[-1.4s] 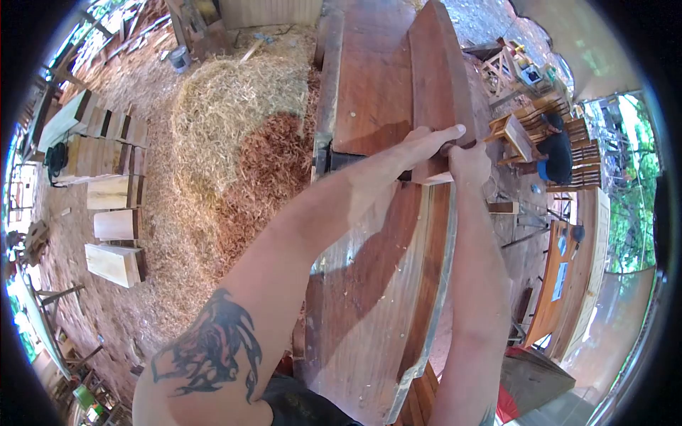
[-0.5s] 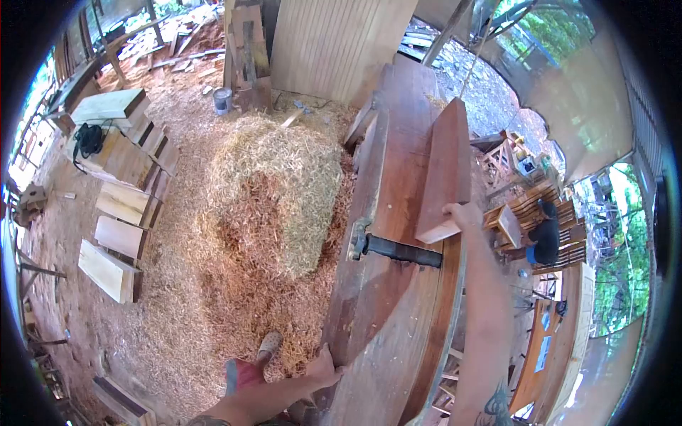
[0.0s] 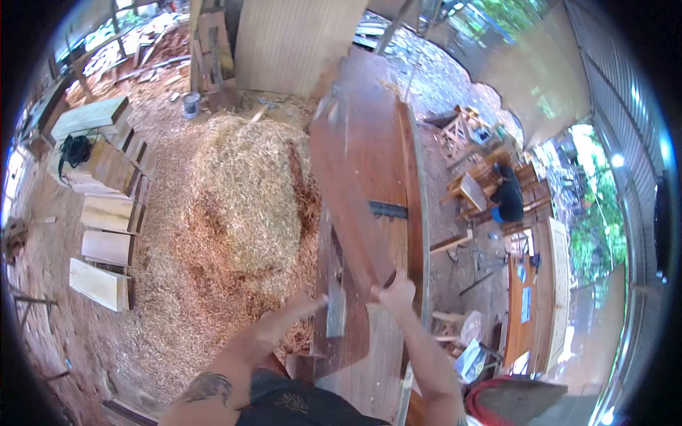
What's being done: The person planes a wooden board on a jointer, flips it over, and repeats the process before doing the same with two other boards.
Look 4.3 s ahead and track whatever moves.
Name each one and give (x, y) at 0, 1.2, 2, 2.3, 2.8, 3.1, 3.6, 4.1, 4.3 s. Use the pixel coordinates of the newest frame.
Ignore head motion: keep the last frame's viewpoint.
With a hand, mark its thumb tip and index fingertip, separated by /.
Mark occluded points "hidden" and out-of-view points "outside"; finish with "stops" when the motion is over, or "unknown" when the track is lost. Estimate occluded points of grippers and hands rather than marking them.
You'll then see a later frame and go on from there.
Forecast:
thick pale wooden board: (343, 197) outside (365, 423) (379, 409) (380, 406) (382, 406) (383, 405) (387, 389) (388, 378)
left hand: (326, 299)/(303, 286) (349, 394)/(346, 371) (380, 391)/(385, 368) (394, 400)/(401, 373) (392, 394)/(407, 369) (394, 391)/(408, 366) (395, 389)/(410, 364) (402, 365)/(409, 335) (408, 357)/(410, 331)
right hand: (373, 288)/(396, 271) outside outside outside outside outside outside outside (382, 422)/(366, 425)

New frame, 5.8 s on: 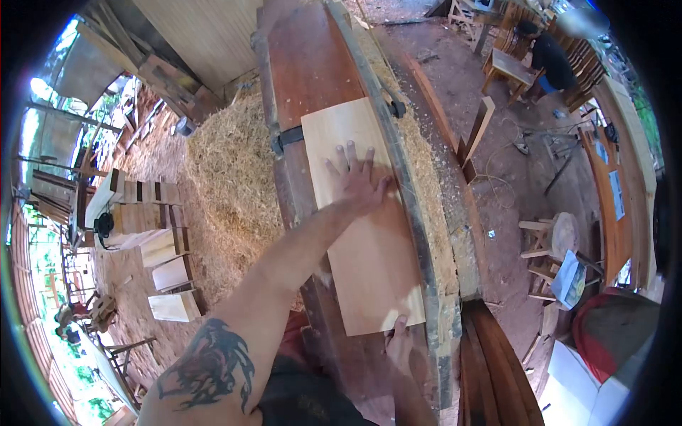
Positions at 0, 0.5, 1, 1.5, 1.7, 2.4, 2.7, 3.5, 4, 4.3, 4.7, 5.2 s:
thick pale wooden board: (364, 215) (359, 192) (359, 174) (352, 156) (343, 135) (314, 80) (307, 75) (303, 62) (265, 58) (269, 58) (251, 57) (270, 43)
left hand: (385, 181)/(368, 152) (377, 155)/(362, 127) (372, 135)/(356, 109) (367, 117)/(352, 94) unknown
right hand: (405, 317)/(388, 332) (402, 292)/(385, 312) (384, 282)/(384, 286) (360, 238)/(371, 215) (353, 209)/(364, 186) (331, 124)/(338, 106) (328, 109)/(332, 93) (326, 88)/(331, 75) (255, 89)/(274, 68) (254, 103)/(257, 77) (244, 97)/(250, 66) (285, 60)/(296, 47)

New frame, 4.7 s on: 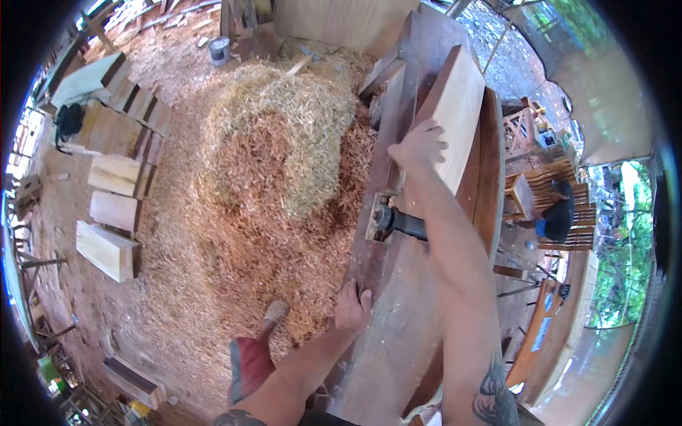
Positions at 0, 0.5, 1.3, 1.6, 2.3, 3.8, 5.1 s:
thick pale wooden board: (451, 119) (479, 133) (400, 282) (354, 412) outside (420, 358) (446, 321)
left hand: (368, 293)/(351, 280) (367, 292)/(351, 279) (328, 290)/(323, 279) (286, 360)/(290, 338) outside (450, 342)/(456, 322) (469, 291)/(475, 269)
right hand: (401, 145)/(436, 121) (485, 178)/(493, 167) (385, 387)/(422, 366) outside outside (393, 418)/(381, 423) (414, 384)/(427, 371)

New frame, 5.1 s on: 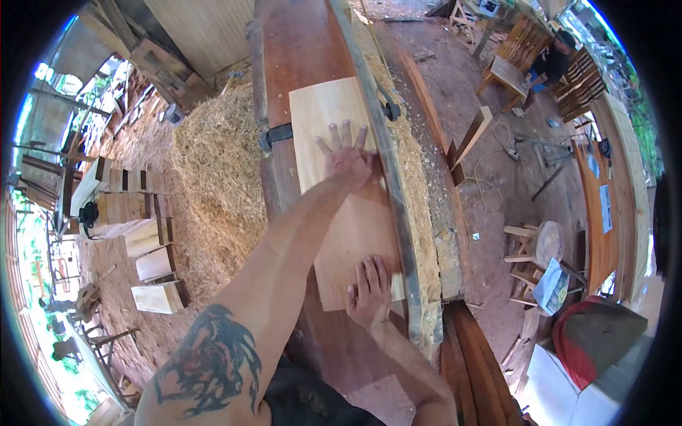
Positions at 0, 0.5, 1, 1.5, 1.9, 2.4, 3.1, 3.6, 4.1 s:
thick pale wooden board: (347, 192) (338, 153) (329, 112) (314, 83) (305, 70) (301, 60) (280, 47) (261, 52) (243, 42)
left hand: (372, 151)/(363, 126) (361, 111)/(352, 90) (349, 73)/(340, 57) (258, 92)/(258, 85) (269, 216)/(273, 215) (267, 213)/(270, 212) (271, 214)/(270, 212) stops
right hand: (354, 287)/(362, 264) (343, 231)/(355, 207) (332, 172)/(341, 148) (325, 133)/(333, 114) (320, 113)/(328, 96) (318, 95)/(324, 80) (281, 75)/(294, 61) (242, 105)/(245, 73) (242, 74)/(256, 39)

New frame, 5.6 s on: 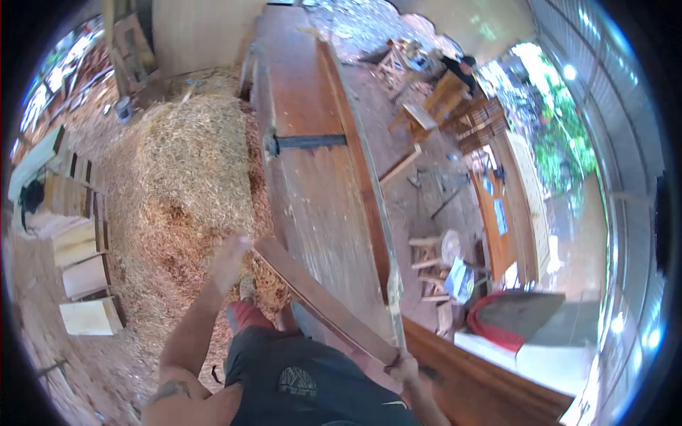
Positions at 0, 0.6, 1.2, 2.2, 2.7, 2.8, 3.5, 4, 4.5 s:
thick pale wooden board: (323, 304) (367, 376) (369, 320) (348, 220) (346, 199) (345, 198) (343, 190) (344, 181) (345, 178)
left hand: (242, 241)/(242, 235) (353, 347)/(356, 328) (384, 303)/(379, 281) (363, 191)/(358, 172) (358, 171)/(354, 152) (357, 170)/(353, 151) (354, 160)/(350, 142) (351, 151)/(348, 134) (352, 150)/(348, 133)
right hand: (383, 368)/(394, 348) outside (384, 380)/(376, 388) (372, 299)/(362, 314) (369, 278)/(359, 292) (367, 278)/(358, 292) (362, 269)/(353, 282) (364, 259)/(356, 270) (357, 241)/(358, 226)

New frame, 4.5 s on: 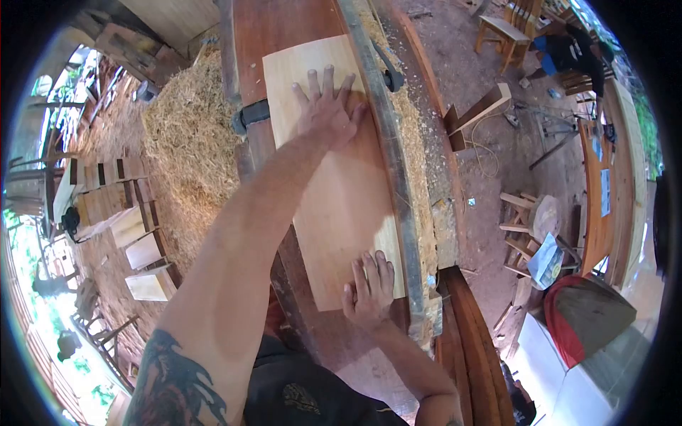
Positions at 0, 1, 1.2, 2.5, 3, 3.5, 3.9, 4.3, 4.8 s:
thick pale wooden board: (337, 170) (320, 119) (323, 113) (290, 64) (280, 43) (285, 28) (290, 21) (288, 14) (281, 3)
left hand: (360, 106)/(349, 74) (346, 56)/(335, 31) (344, 46)/(331, 23) (220, 118)/(210, 106) (247, 194)/(248, 187) stops
right hand: (352, 285)/(359, 260) (331, 217)/(346, 186) unknown

